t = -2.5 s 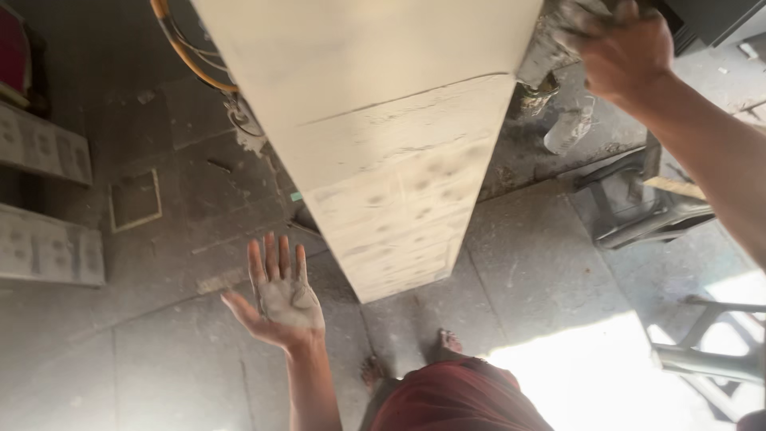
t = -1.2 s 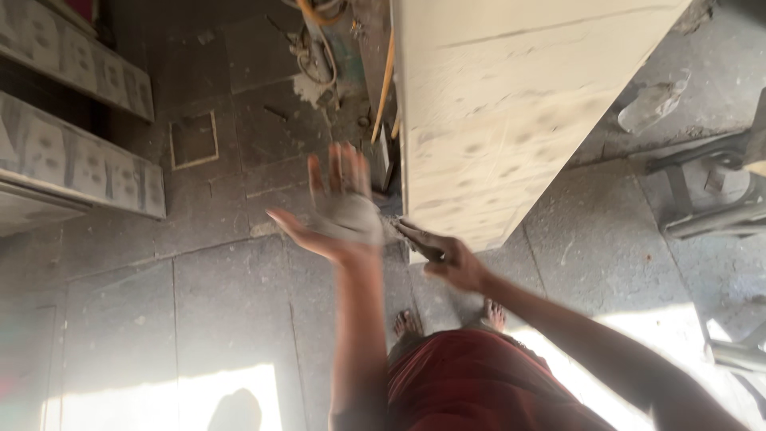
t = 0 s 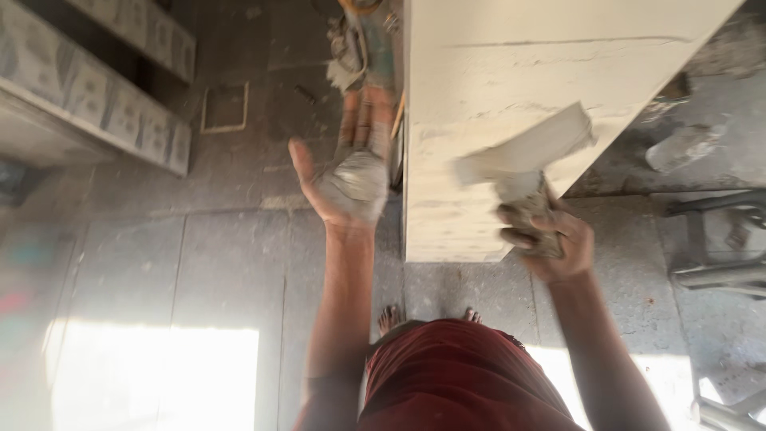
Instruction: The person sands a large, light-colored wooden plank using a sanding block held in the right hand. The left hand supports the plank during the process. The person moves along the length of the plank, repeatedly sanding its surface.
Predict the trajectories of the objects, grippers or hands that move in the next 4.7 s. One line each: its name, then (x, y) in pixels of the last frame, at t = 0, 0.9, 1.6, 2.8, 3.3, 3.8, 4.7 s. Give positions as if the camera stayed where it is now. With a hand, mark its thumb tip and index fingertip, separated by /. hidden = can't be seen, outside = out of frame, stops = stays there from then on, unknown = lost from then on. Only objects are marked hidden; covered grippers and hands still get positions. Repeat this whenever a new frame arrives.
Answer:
wide putty scraper: (524, 170) (630, 102) (439, 102) (640, 111) (588, 191) (470, 184) (720, 45)
left hand: (297, 140)/(361, 99) (395, 146)/(419, 158) (291, 253)/(319, 249) (320, 308)/(342, 297) (531, 165)/(511, 119) (293, 163)/(339, 125) (301, 193)/(332, 158)
right hand: (536, 217)/(509, 179) (615, 123)/(633, 97) (401, 116)/(456, 103) (632, 147)/(625, 118) (595, 254)/(580, 210) (490, 212)/(458, 176) (727, 110)/(703, 69)

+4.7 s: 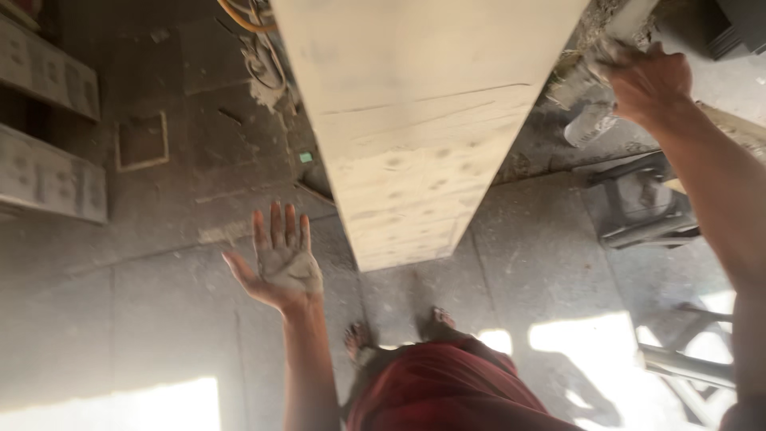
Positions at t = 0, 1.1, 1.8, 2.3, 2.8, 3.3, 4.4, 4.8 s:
wide putty scraper: (608, 46) (385, 236) (383, 275) (531, 141) (460, 124) (245, 148) (356, 86) (516, 61)
left hand: (224, 258)/(257, 209) (324, 253)/(304, 158) (363, 189)/(372, 196) (315, 205)/(337, 212) (252, 292)/(282, 298) (171, 342)/(192, 323) (173, 231)/(215, 190) (185, 251)/(224, 209)
right hand: (623, 104)/(597, 68) (414, 293)/(387, 259) (411, 288)/(392, 277) (523, 161)/(525, 136) (424, 147)/(467, 119) (245, 182)/(241, 173) (392, 95)/(365, 82) (540, 86)/(519, 66)

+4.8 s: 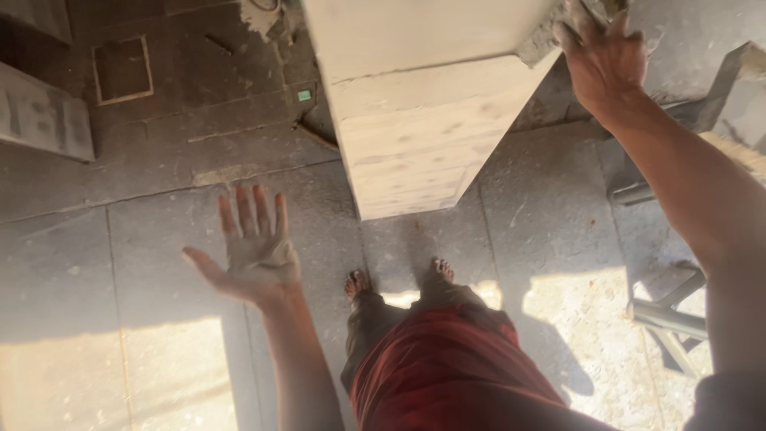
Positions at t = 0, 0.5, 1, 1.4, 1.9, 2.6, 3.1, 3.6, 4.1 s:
wide putty scraper: (560, 24) (500, 181) (454, 225) (374, 235) outside (393, 224) (549, 132) (529, 90) (379, 105)
left hand: (185, 252)/(224, 196) (389, 205)/(389, 175) (359, 233)/(334, 133) (183, 252)/(213, 141) (136, 262)/(222, 188) (368, 166)/(376, 154) (342, 150)/(363, 165) (291, 248)/(307, 252) (236, 326)/(260, 319)
right hand: (585, 57)/(563, 30) (526, 220)/(504, 180) (493, 297)/(459, 256) (392, 267)/(360, 223) outside (426, 251)/(398, 230) (540, 158)/(539, 126) (500, 105)/(542, 77) (345, 120)/(391, 103)

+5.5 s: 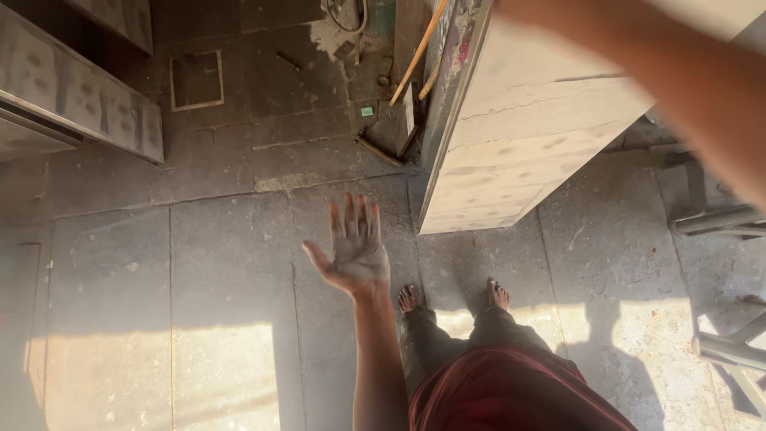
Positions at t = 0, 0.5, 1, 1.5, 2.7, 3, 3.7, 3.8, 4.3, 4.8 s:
wide putty scraper: hidden (436, 164) (430, 140) (426, 126) (482, 130) (466, 69) (650, 94) (616, 136) (578, 259) (478, 219)
left hand: (303, 246)/(335, 202) (288, 153)/(332, 71) (252, 214)/(294, 148) (281, 200)/(312, 163) (273, 183)/(321, 135) (289, 194)/(332, 152) (361, 261)/(386, 219) (426, 236)/(430, 202) (550, 146)/(527, 118) (454, 207)/(453, 116)
right hand: (498, 93)/(481, 68) (515, 180)/(474, 160) unknown

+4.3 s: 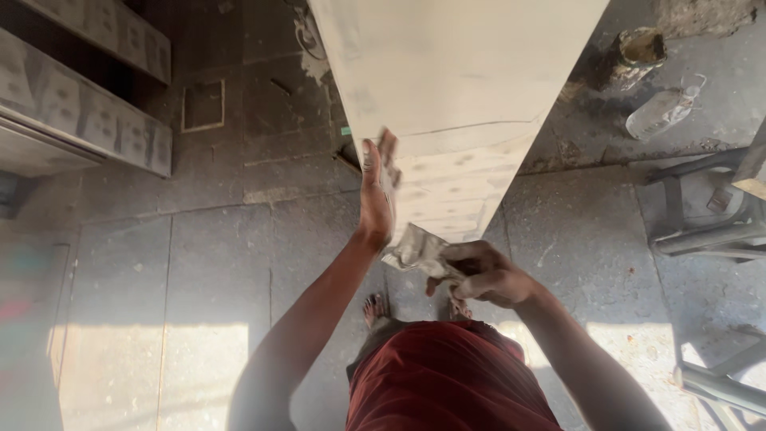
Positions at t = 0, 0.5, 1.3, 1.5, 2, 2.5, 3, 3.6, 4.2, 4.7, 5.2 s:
wide putty scraper: (421, 253) (354, 218) (401, 203) outside outside outside (527, 131) (422, 175) outside outside outside
left hand: (367, 150)/(387, 130) (269, 196)/(296, 127) (281, 145)/(309, 137) (275, 179)/(304, 164) (306, 166)/(333, 157) (323, 185)/(346, 174) (468, 103)/(448, 41) (381, 118)/(414, 122) (315, 97)/(341, 104) (236, 196)/(268, 192) (180, 193)/(214, 176)
right hand: (459, 284)/(431, 258) (368, 260)/(361, 215) (437, 231)/(398, 195) outside outside outside (530, 199)/(517, 144) (439, 228)/(425, 195) outside outside outside

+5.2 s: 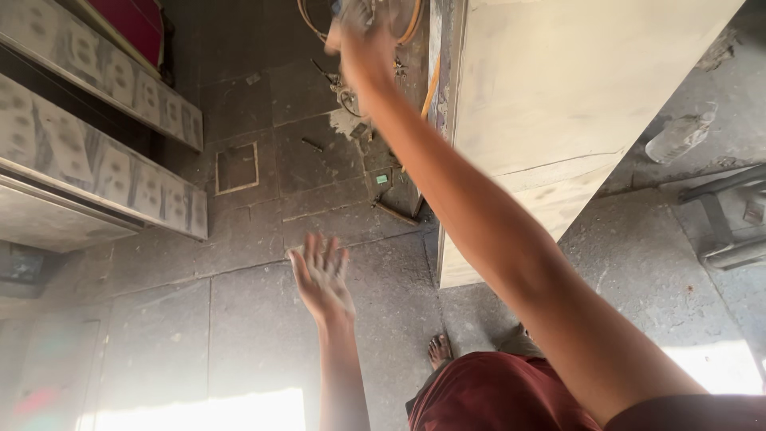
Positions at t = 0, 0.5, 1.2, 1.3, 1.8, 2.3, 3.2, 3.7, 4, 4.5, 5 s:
wide putty scraper: (359, 14) (391, 224) (477, 29) (497, 23) outside (732, 27) (586, 176) (520, 239) (499, 257) (426, 215) (418, 228)
left hand: (291, 256)/(307, 235) (333, 213)/(325, 145) (281, 221)/(317, 176) (290, 219)/(323, 174) (308, 227)/(333, 180) (412, 215)/(422, 177) (545, 181)/(484, 132) (409, 208)/(419, 161) (465, 220)/(469, 222) (335, 226)/(329, 210) (327, 213)/(344, 207)
right hand: (348, 18)/(371, 10) (421, 285)/(391, 239) (548, 68)/(491, 34) unknown

